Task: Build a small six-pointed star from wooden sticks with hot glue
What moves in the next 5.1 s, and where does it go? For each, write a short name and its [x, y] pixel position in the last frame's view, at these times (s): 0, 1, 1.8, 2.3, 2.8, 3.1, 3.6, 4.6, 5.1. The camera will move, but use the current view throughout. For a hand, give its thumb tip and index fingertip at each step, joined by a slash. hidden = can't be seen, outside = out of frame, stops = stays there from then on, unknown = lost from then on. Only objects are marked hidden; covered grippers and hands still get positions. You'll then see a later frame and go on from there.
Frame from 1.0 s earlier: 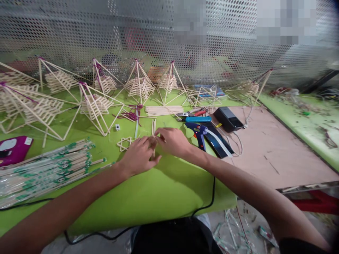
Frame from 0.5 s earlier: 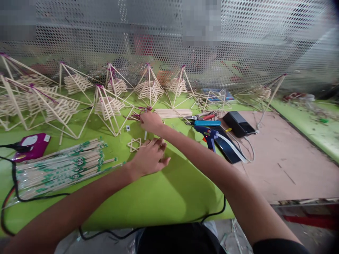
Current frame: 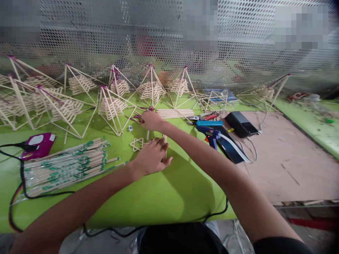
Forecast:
short wooden stick: hidden [151, 113] [181, 141] [175, 131] [176, 144] [176, 146] stops
left hand: [171, 157]/[167, 146] [172, 158]/[168, 144] [170, 153]/[169, 144] [182, 181]/[189, 162] [181, 172]/[181, 157] [181, 173]/[180, 159] stops

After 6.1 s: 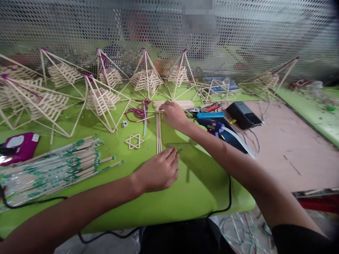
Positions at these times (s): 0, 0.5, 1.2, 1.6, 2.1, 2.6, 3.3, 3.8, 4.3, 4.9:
short wooden stick: [155, 112] [144, 118] stops
short wooden stick: hidden [156, 115] [173, 143] [174, 146] [182, 159] [181, 158] [180, 157] [180, 157] [181, 126] [178, 116]
long wooden stick: [160, 133] [160, 133] [160, 133] [160, 133] [160, 133] [160, 133] [160, 133] [160, 133] [160, 133] [166, 146]
small clear plastic ruler: [175, 148] [175, 148] [182, 163] [183, 165] hidden hidden hidden hidden hidden hidden
left hand: [180, 172]/[179, 156] [179, 172]/[179, 156] [184, 188]/[188, 175] [184, 189]/[189, 172] [181, 182]/[188, 169] stops
right hand: [161, 113]/[159, 110] [160, 120]/[161, 114] [185, 148]/[175, 145] [178, 150]/[177, 150] [189, 156]/[183, 157] [192, 155]/[182, 156] [192, 154]/[182, 154] [191, 153]/[181, 154] [176, 141]/[172, 141] [169, 155]/[171, 154]

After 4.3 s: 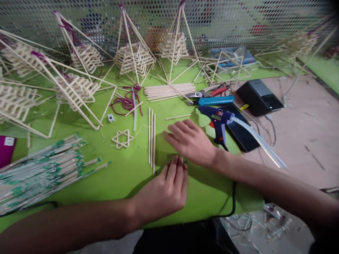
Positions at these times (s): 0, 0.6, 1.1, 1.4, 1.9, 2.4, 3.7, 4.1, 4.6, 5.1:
blue hot glue gun: [217, 117] [217, 117] [217, 117] [217, 117] [217, 117] [217, 117] [217, 117] [217, 117] [218, 121] [224, 124]
short wooden stick: [178, 116] [174, 104] stops
long wooden stick: [154, 143] [159, 143] [183, 136] [178, 132] [175, 143] [183, 145] [183, 151] [184, 150] [185, 151] [189, 150]
small clear plastic ruler: hidden hidden hidden [182, 158] [178, 157] [175, 156] hidden hidden hidden hidden
left hand: [179, 183]/[185, 168] [177, 185]/[186, 170] [178, 185]/[185, 168] [176, 185]/[185, 169] [179, 185]/[186, 166] [172, 182]/[181, 166] [175, 182]/[179, 167] [173, 177]/[180, 164] [171, 177]/[180, 164] [169, 173]/[180, 164]
right hand: [171, 138]/[166, 137] [161, 155]/[164, 153] [187, 137]/[201, 101] [181, 129]/[177, 114] [181, 143]/[176, 143] [193, 144]/[185, 145] [192, 151]/[181, 151] [198, 157]/[205, 163] [213, 143]/[222, 145] [217, 153]/[219, 145]

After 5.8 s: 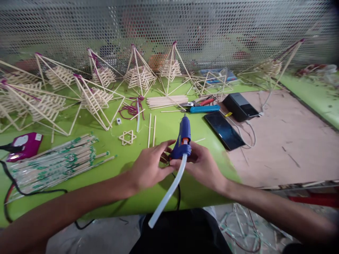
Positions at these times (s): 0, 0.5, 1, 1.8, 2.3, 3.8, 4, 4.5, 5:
blue hot glue gun: [183, 140] [133, 159] [93, 173] [111, 149] stops
left hand: [177, 166]/[177, 142] [116, 171]/[118, 159] [77, 190]/[76, 172] [103, 164]/[96, 151] [153, 188]/[155, 182] [175, 170]/[179, 158] [176, 171]/[180, 158] [179, 170]/[181, 158] [179, 167]/[183, 156]
right hand: [170, 163]/[176, 152] [166, 179]/[159, 172] [169, 180]/[160, 173] [170, 180]/[162, 173] [184, 161]/[176, 158] [190, 148]/[180, 146] [188, 148]/[180, 145] [188, 147]/[179, 147] [187, 147]/[177, 144]

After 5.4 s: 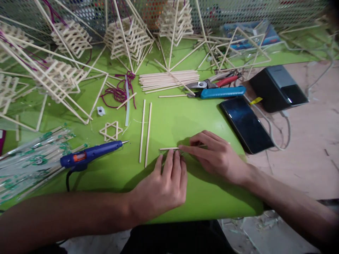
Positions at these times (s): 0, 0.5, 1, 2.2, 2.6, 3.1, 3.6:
long wooden stick: [185, 147] [186, 147] [202, 137] [191, 140] [180, 143] [184, 148] [186, 147]
right hand: [194, 150]/[180, 148] [194, 148]/[182, 144] [224, 120]/[212, 113] [201, 140]/[195, 136] [191, 145]/[180, 142] [193, 149]/[182, 146] [195, 149]/[184, 148]

